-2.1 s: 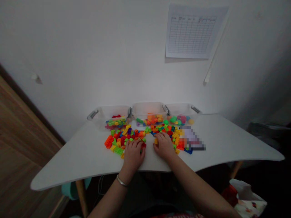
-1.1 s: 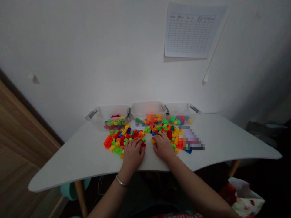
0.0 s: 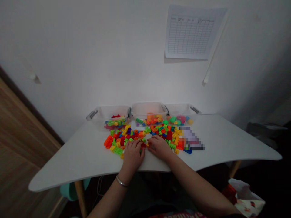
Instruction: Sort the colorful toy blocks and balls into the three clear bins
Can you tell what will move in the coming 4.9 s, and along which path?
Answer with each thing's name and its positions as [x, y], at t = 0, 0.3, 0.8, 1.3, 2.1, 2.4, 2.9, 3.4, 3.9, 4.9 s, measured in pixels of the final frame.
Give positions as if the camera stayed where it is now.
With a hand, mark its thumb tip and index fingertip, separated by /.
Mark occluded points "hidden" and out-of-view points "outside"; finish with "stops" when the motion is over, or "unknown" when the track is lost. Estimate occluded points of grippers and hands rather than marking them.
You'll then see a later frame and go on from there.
small yellow block: [147, 144] [150, 145] [157, 126] [158, 113] hidden hidden hidden hidden hidden hidden
small lime green block: [147, 130] [147, 130] [147, 130] [147, 130] [147, 130] [147, 130] [147, 129] [147, 135] [147, 137] [147, 139]
right hand: [149, 147]/[148, 142] [152, 146]/[152, 146] [159, 128]/[157, 126] [161, 112]/[157, 112] [157, 121]/[155, 117] [151, 138]/[147, 131] [150, 137]/[145, 130] [149, 135]/[146, 132] [147, 138]/[147, 136] [149, 142]/[145, 136]

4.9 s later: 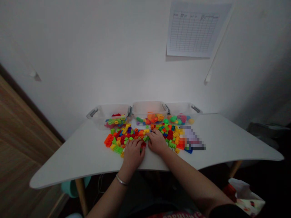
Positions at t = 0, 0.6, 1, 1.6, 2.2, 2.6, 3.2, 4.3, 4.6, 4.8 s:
small lime green block: [147, 138] [156, 124] [158, 110] hidden hidden hidden hidden hidden hidden hidden
small lime green block: hidden [145, 139] [145, 139] [145, 139] [145, 139] [145, 139] [147, 140] [161, 108] hidden hidden
right hand: [150, 141]/[146, 135] [156, 126]/[155, 121] [158, 109]/[157, 107] [154, 112]/[155, 113] [152, 132]/[149, 128] [149, 141]/[143, 138] [148, 141]/[146, 138] [158, 109]/[158, 107] [152, 111]/[151, 111] [151, 112]/[152, 114]

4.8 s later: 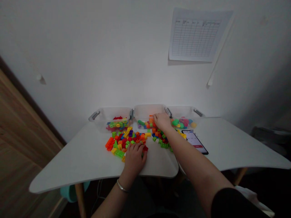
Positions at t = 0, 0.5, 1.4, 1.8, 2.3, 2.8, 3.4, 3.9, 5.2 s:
small red-orange block: hidden hidden [155, 131] [154, 131] [155, 134] [158, 131] [162, 113] [162, 113] hidden
right hand: [153, 115]/[154, 118] [159, 114]/[154, 115] [155, 137]/[155, 127] [153, 134]/[154, 127] [155, 134]/[154, 134] [155, 130]/[155, 131] [160, 113]/[159, 111] [158, 112]/[159, 112] [155, 138]/[153, 132]

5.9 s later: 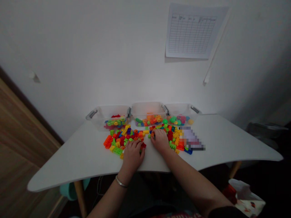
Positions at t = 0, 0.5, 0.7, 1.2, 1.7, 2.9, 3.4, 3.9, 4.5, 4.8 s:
small orange block: [153, 134] [155, 120] [160, 109] [158, 115] hidden hidden hidden hidden hidden hidden
small lime green block: [150, 136] [150, 136] [150, 136] [150, 136] [150, 136] [149, 137] [149, 141] [157, 120] [162, 113] hidden
right hand: [153, 135]/[152, 133] [154, 121]/[154, 118] [158, 111]/[158, 108] [159, 111]/[158, 113] [158, 112]/[157, 112] [151, 140]/[148, 136] [149, 141]/[148, 140] [156, 122]/[155, 117] [162, 111]/[162, 113] [161, 110]/[159, 113]

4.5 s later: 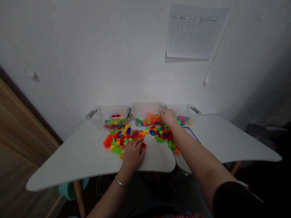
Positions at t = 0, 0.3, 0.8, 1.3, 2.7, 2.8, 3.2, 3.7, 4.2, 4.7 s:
small white block: [153, 137] [153, 137] [153, 137] [152, 137] [162, 108] [160, 111] [159, 114] [160, 117] stops
right hand: [162, 111]/[162, 113] [161, 110]/[160, 113] [162, 125]/[158, 123] [152, 141]/[150, 138] [162, 109]/[160, 107] [161, 109]/[159, 108] [158, 110]/[159, 114] [168, 113]/[164, 110] [157, 142]/[155, 134] [157, 141]/[156, 138]

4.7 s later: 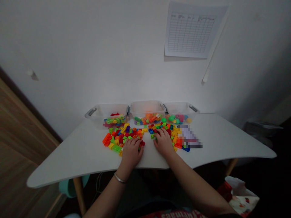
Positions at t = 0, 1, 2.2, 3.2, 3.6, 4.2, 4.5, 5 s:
small lime green block: [153, 136] [151, 139] [151, 113] hidden hidden hidden hidden hidden
right hand: [156, 139]/[154, 136] [151, 141]/[149, 142] [150, 111]/[151, 113] [155, 137]/[152, 131] [155, 136]/[152, 132] [152, 136]/[150, 134] stops

